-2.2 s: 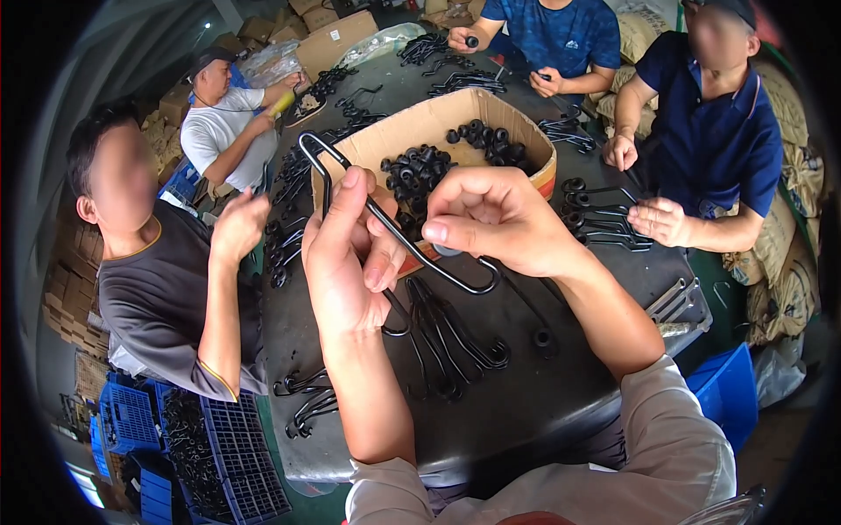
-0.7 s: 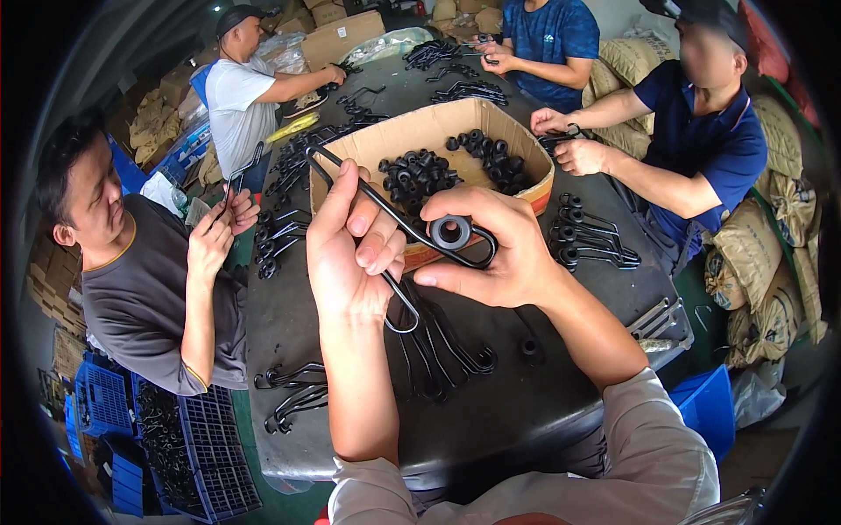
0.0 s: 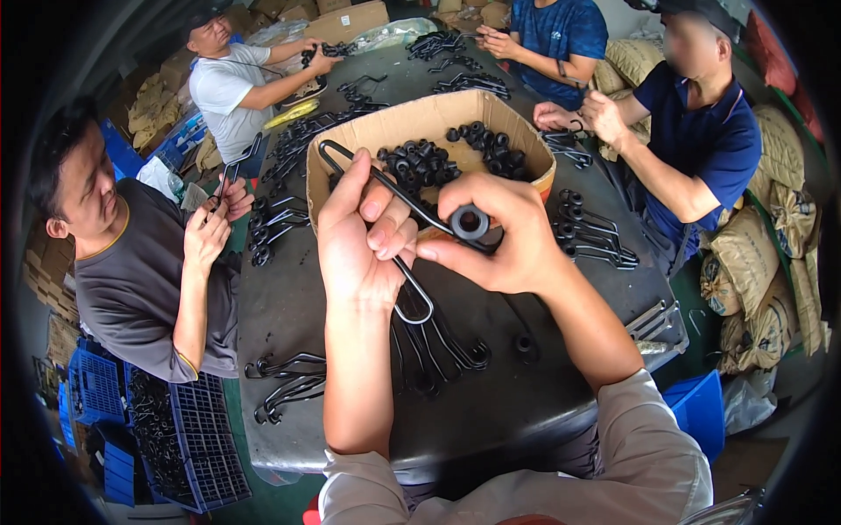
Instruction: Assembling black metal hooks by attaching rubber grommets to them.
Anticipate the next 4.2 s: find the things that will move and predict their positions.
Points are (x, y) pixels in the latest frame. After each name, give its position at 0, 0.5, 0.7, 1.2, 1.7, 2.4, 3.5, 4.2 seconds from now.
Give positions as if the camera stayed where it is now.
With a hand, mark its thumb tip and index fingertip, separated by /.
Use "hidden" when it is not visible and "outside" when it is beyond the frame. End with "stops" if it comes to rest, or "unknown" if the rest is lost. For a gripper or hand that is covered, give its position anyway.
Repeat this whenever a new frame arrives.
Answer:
black metal double hook: (394, 213) (401, 177) (483, 135) (487, 119) (487, 116) (513, 135) (522, 139) (506, 147)
black rubber grommet: (469, 222) (439, 170) hidden hidden hidden hidden (555, 166) (548, 177)
black rubber grommet: hidden hidden hidden hidden (380, 197) (488, 201) (494, 179) (484, 178)
left hand: (356, 155)/(373, 169) (388, 134)/(421, 164) (380, 159)/(391, 167) (384, 214)/(391, 196) (390, 202)/(377, 194) (482, 218)/(481, 175) (508, 239)/(498, 149) (505, 226)/(492, 160)
right hand: (433, 244)/(452, 215) (443, 205)/(456, 225) (499, 154)/(497, 183) (512, 135)/(521, 167) (518, 135)/(524, 165) (528, 132)/(522, 161) (528, 121)/(523, 151) (515, 124)/(505, 145)

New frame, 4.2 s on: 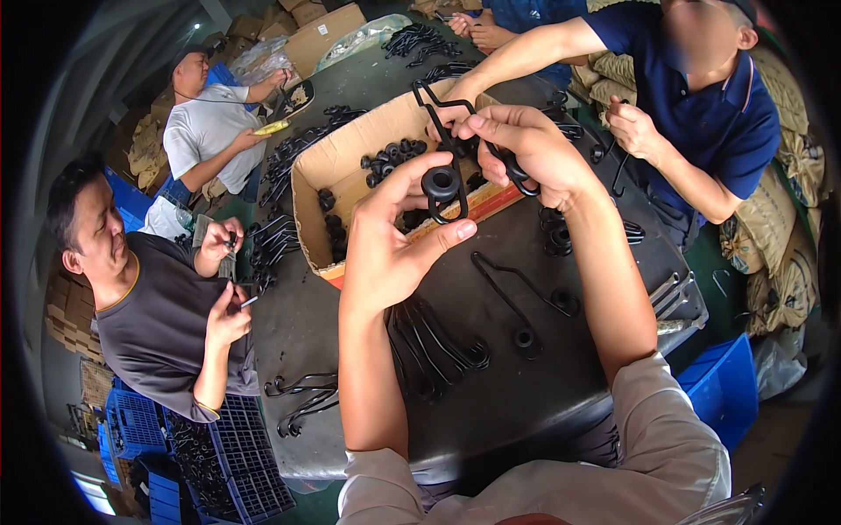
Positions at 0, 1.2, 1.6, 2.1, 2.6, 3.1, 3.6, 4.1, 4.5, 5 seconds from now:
black metal double hook: (468, 142) (463, 144) (465, 203) (530, 285) (525, 291) (510, 298) stops
black rubber grommet: (516, 167) (540, 183) hidden hidden hidden (559, 299) stops
black rubber grommet: (442, 182) (463, 232) (483, 273) (544, 346) (534, 333) (523, 342) stops
left hand: (475, 228)/(451, 160) (465, 267)/(436, 192) (435, 254)/(408, 208) (386, 238)/(363, 196) (374, 245)/(350, 208) (370, 239)/(353, 210) (352, 232)/(339, 204) (369, 236)/(349, 209) (379, 228)/(355, 205) (426, 223)/(403, 198)
right hand: (472, 115)/(468, 140) (488, 136)/(487, 152) (482, 179)/(490, 187) (544, 267)/(557, 278) (538, 281)/(555, 276) (443, 98)/(401, 151) (437, 186)/(438, 180) (431, 187)/(432, 172) (451, 216)/(456, 224) (454, 323)/(471, 307)

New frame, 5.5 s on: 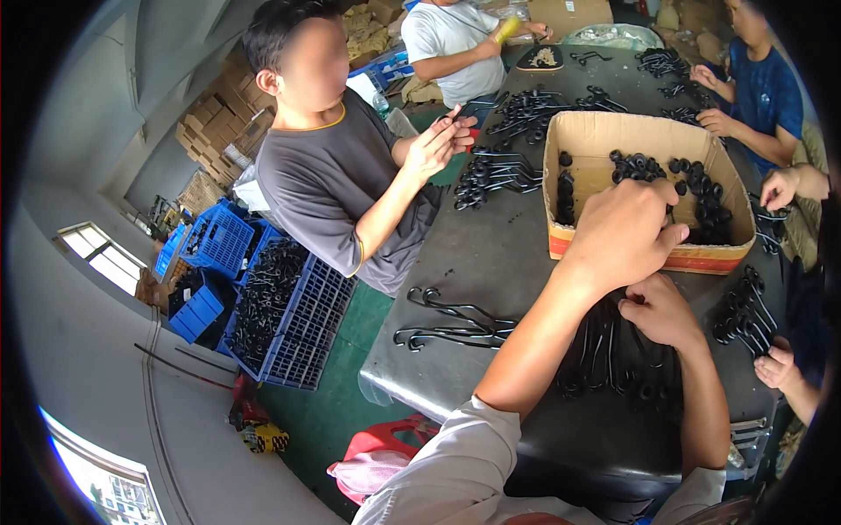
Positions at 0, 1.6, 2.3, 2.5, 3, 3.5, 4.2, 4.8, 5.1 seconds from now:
black metal double hook: hidden (592, 320) (603, 318) (615, 314) (672, 258) (705, 250) (687, 195) (677, 187) (673, 188)
black rubber grommet: hidden hidden hidden (631, 319) (705, 283) (731, 256) (725, 224) (702, 240) (701, 240)
left hand: (677, 233)/(665, 207) (666, 174)/(648, 179) (672, 181)/(650, 182) (674, 181)/(650, 180) (681, 186)/(661, 192) (714, 268)/(698, 272) (694, 184)/(688, 203) (689, 174)/(682, 192) (686, 171)/(682, 190)
right hand: (624, 307)/(636, 309) (613, 295)/(623, 298) (608, 294)/(613, 310) (605, 282)/(617, 319) (699, 226)/(686, 263) (746, 198)/(718, 230) (726, 226)/(727, 205) (701, 238)/(699, 217) (699, 238)/(695, 217)

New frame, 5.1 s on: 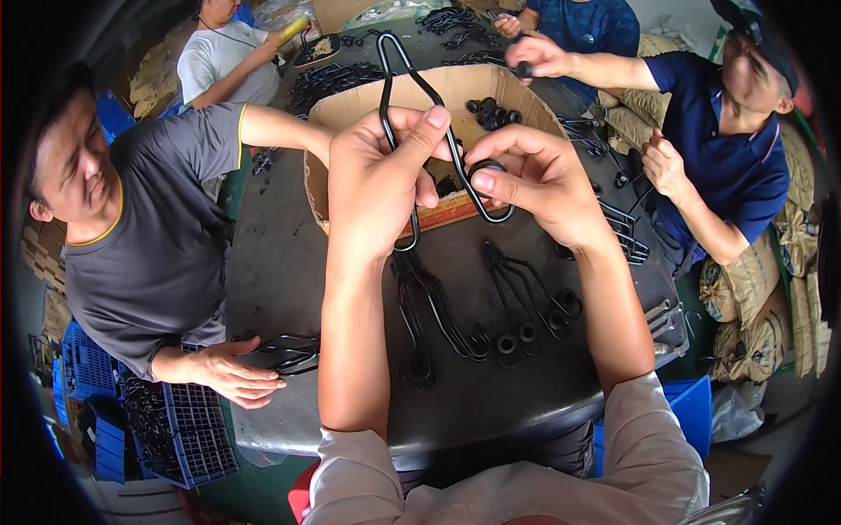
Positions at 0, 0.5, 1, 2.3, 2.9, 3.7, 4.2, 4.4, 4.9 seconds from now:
black metal double hook: (420, 138) (426, 151) (439, 156) (440, 163) (451, 102) (441, 153) (448, 151) (451, 136) (607, 81)
black rubber grommet: (486, 179) (485, 166) (494, 170) (495, 146) (523, 189) (515, 179) (524, 190) (530, 181) hidden
left hand: (437, 112)/(441, 135) (411, 102)/(430, 130) (421, 102)/(444, 136) (407, 106)/(427, 120) (486, 133)/(480, 127) (443, 111)/(454, 132) (455, 116)/(467, 132) (464, 121)/(470, 130) (402, 135)/(399, 136)
right hand: (481, 178)/(471, 157) (456, 227)/(462, 148) (453, 204)/(478, 146) (459, 213)/(476, 134) (479, 179)/(514, 159) (468, 202)/(501, 164) (481, 190)/(510, 174) (493, 186)/(499, 189) (613, 90)/(594, 123)

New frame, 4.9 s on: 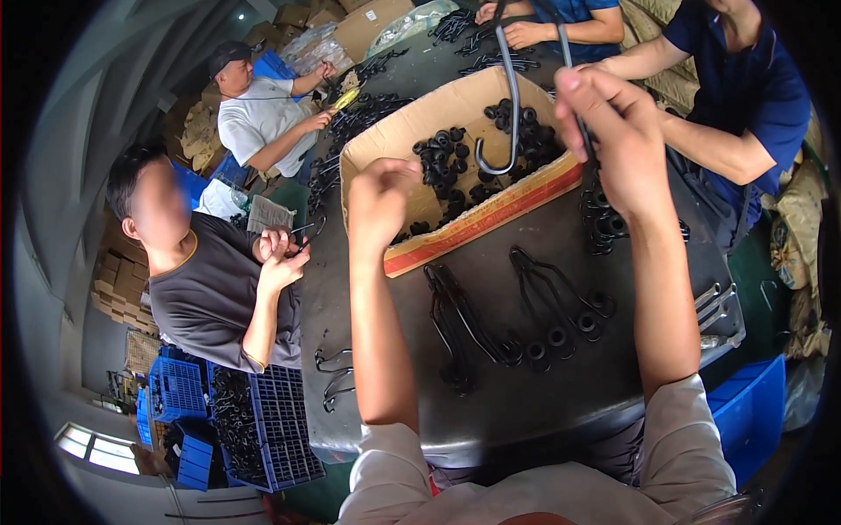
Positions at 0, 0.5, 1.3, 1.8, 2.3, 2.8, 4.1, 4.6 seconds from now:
black metal double hook: (541, 72) (577, 51) (483, 123) (489, 129) (497, 124) (498, 125) (490, 101) (487, 111)
black rubber grommet: hidden hidden hidden hidden (553, 153) (557, 155) (567, 149) (571, 156)
black rubber grommet: hidden hidden (454, 182) (467, 188) (464, 182) (472, 180) (472, 197) (480, 205)
left hand: (410, 167)/(411, 168) (481, 177)/(482, 167) (435, 175)/(448, 167) (462, 189)/(458, 171) (480, 202)/(452, 154) (524, 241)/(473, 153) (509, 234)/(469, 172) (518, 249)/(476, 176)
right hand: (560, 76)/(557, 117) (601, 54)/(590, 96) (508, 120)/(524, 163) (508, 116)/(522, 160) (514, 110)/(524, 152) (521, 106)/(527, 144) (548, 86)/(528, 146) (543, 93)/(533, 153)

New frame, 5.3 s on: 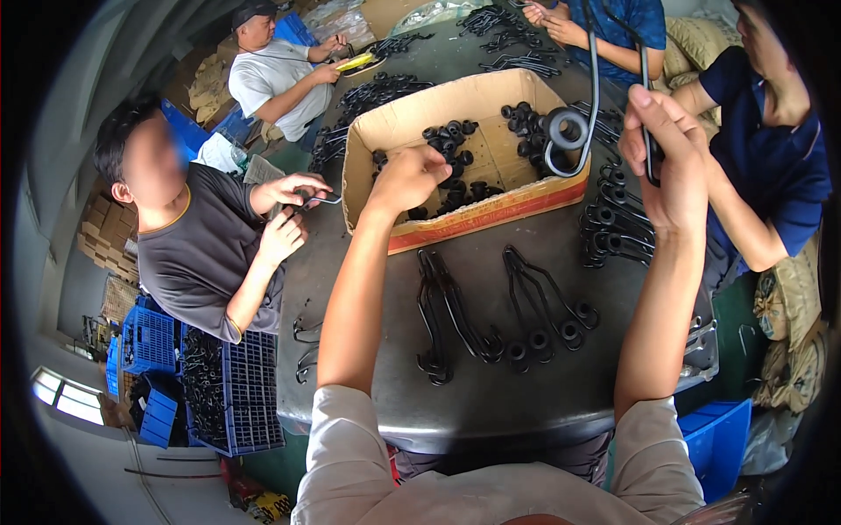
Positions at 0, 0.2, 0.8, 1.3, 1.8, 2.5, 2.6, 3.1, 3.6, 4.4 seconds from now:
black metal double hook: (618, 72) (605, 85) (602, 128) (527, 250) (560, 265) (558, 293) (561, 296) (569, 310) (516, 322) (516, 322)
black rubber grommet: (656, 147) hidden hidden hidden hidden (564, 320) (566, 322) (578, 333) (450, 372) hidden
black rubber grommet: (568, 129) (560, 156) (554, 172) (531, 325) (554, 314) (556, 332) (562, 336) (571, 358) (548, 364) (548, 364)
black rubber grommet: hidden hidden (418, 150) (327, 152) (274, 163) (274, 160) (276, 158) (277, 159) (263, 191) (317, 158)
left hand: (443, 173)/(438, 159) (433, 183)/(441, 168) (432, 158)/(417, 153) (331, 169)/(306, 138) (268, 184)/(255, 148) (263, 184)/(256, 148) (264, 182)/(258, 148) (263, 186)/(260, 151) (286, 197)/(245, 171) (341, 163)/(311, 134)
right hand: (639, 91)/(629, 122) (620, 98)/(614, 137) (606, 100)/(602, 133) (575, 258)/(586, 277) (585, 262)/(595, 282) (583, 298)/(599, 298) (587, 298)/(602, 298) (594, 314)/(610, 310) (469, 182)/(482, 178) (452, 179)/(451, 173)

